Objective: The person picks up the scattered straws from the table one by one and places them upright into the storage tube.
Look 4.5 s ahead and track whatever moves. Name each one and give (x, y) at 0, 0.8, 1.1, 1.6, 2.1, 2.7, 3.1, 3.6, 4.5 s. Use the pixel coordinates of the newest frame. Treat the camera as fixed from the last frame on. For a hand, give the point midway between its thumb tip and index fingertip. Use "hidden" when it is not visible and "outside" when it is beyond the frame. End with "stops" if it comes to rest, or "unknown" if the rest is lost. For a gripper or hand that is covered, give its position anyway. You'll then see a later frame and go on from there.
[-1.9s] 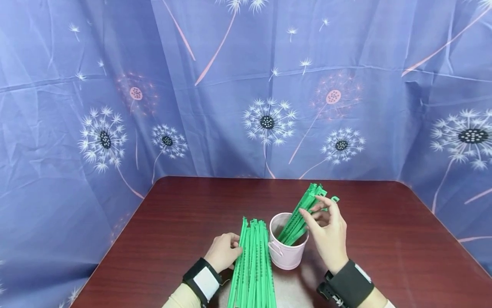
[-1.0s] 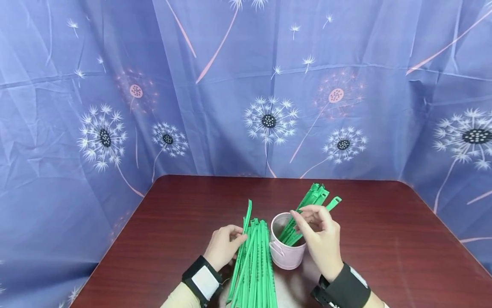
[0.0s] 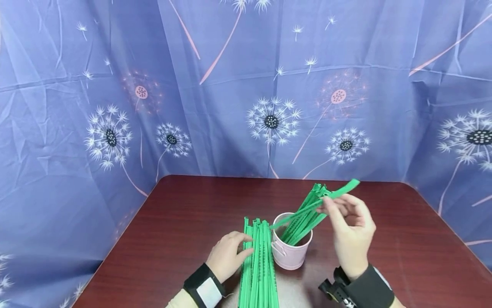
green wrapped straw: (315, 205) (312, 222) hidden hidden hidden hidden hidden hidden hidden
green wrapped straw: hidden (243, 260) (241, 260) (240, 261) (249, 244) (281, 236) (307, 212) (316, 210) (308, 217)
green wrapped straw: hidden hidden hidden hidden hidden hidden hidden (244, 262) (241, 249)
left hand: (257, 246) (247, 248) (246, 249) (244, 250) (257, 234) (282, 241) (254, 245) (252, 255) (246, 249)
right hand: (331, 200) (321, 211) (310, 215) (311, 216) (317, 211) (295, 219) (320, 204) (332, 200) (310, 219)

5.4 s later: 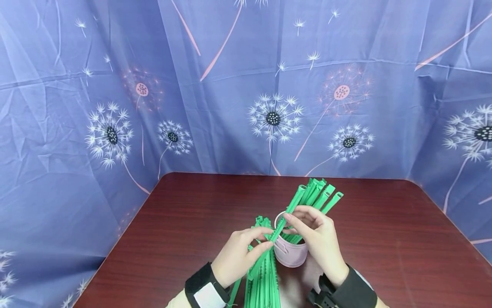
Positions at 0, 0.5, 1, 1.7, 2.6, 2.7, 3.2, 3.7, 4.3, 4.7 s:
green wrapped straw: (279, 229) (292, 218) (326, 198) (318, 212) hidden hidden hidden hidden hidden hidden
green wrapped straw: (239, 281) (239, 281) (240, 269) (241, 257) (263, 230) (270, 233) (286, 234) (314, 219) (326, 214) (317, 217)
left hand: (276, 238) (268, 250) unknown
right hand: (290, 214) (306, 205) (340, 195) (332, 198) (308, 209) (300, 212) (293, 222) (332, 198) (343, 196) (330, 203)

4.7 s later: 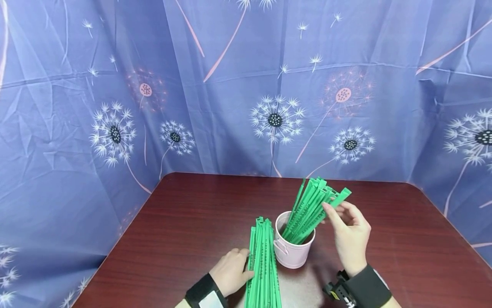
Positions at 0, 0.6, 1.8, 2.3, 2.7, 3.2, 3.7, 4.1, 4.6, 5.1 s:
green wrapped straw: (251, 267) (248, 266) (267, 240) (280, 232) (291, 227) (318, 212) (325, 209) (317, 215) hidden hidden
green wrapped straw: hidden hidden hidden hidden hidden hidden (247, 271) (247, 270) (253, 254) (262, 238)
left hand: (254, 262) (253, 263) (269, 245) (278, 248) (276, 259) (266, 264) (253, 263) (250, 262) (255, 257) (262, 248)
right hand: (331, 204) (319, 214) (292, 218) (291, 222) (309, 211) (342, 195) (346, 196) (331, 202) (316, 212) (317, 214)

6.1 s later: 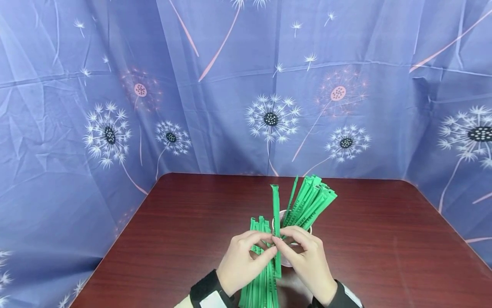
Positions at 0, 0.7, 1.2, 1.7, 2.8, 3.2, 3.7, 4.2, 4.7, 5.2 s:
green wrapped straw: (277, 229) (269, 235) (249, 206) (264, 208) (270, 216) stops
green wrapped straw: hidden hidden hidden hidden (263, 273) (260, 273) (282, 230) (318, 204) (314, 209) hidden
green wrapped straw: hidden hidden hidden hidden hidden hidden hidden (244, 261) (243, 259) (241, 235)
left hand: (279, 243) (267, 219) (243, 191) (258, 204) (271, 218) (257, 231) (250, 240) (247, 239) (247, 238) (241, 218)
right hand: (278, 239) (274, 245) (272, 270) (277, 288) (268, 288) (264, 276) (286, 236) (324, 204) (322, 205) (308, 213)

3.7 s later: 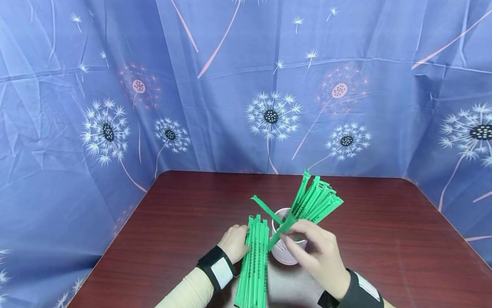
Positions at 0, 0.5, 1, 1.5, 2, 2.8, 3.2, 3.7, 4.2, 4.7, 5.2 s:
green wrapped straw: (283, 229) (319, 203) (315, 208) hidden hidden hidden hidden hidden hidden hidden hidden
green wrapped straw: hidden (243, 259) (243, 257) (241, 233) (245, 212) (252, 204) (260, 207) (272, 212) hidden hidden hidden
small bunch of green wrapped straws: hidden hidden hidden hidden hidden hidden hidden hidden (260, 275) (252, 275) (284, 227)
left hand: (250, 239) (247, 238) (247, 237) (241, 217) (242, 203) (251, 204) (262, 206) (274, 216) (275, 220) (273, 225) (255, 241)
right hand: (287, 235) (325, 203) (323, 204) (308, 211) (306, 213) (295, 235) (267, 269) (271, 285) (268, 290) (261, 271) (289, 232)

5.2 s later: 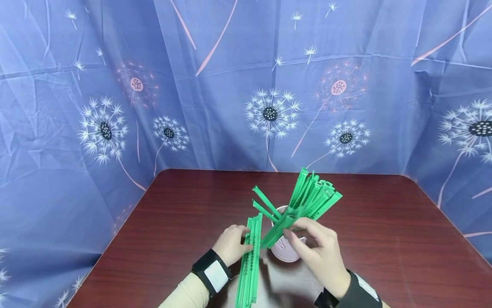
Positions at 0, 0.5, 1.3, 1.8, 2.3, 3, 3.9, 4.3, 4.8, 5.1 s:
small bunch of green wrapped straws: (283, 225) (298, 213) (328, 201) (310, 214) hidden hidden hidden hidden hidden hidden
green wrapped straw: hidden hidden (278, 230) (257, 258) (256, 258) (293, 219) (253, 196) (252, 196) (270, 206) (272, 209)
green wrapped straw: hidden hidden (324, 241) hidden hidden hidden (349, 249) (349, 251) (350, 254) (353, 256)
left hand: (254, 239) (260, 238) (258, 247) (259, 253) (262, 258) (267, 242) (260, 199) (260, 200) (277, 216) (279, 225)
right hand: (288, 230) (310, 212) (338, 198) (311, 211) (304, 220) (311, 223) (316, 231) (318, 231) (316, 233) (321, 236)

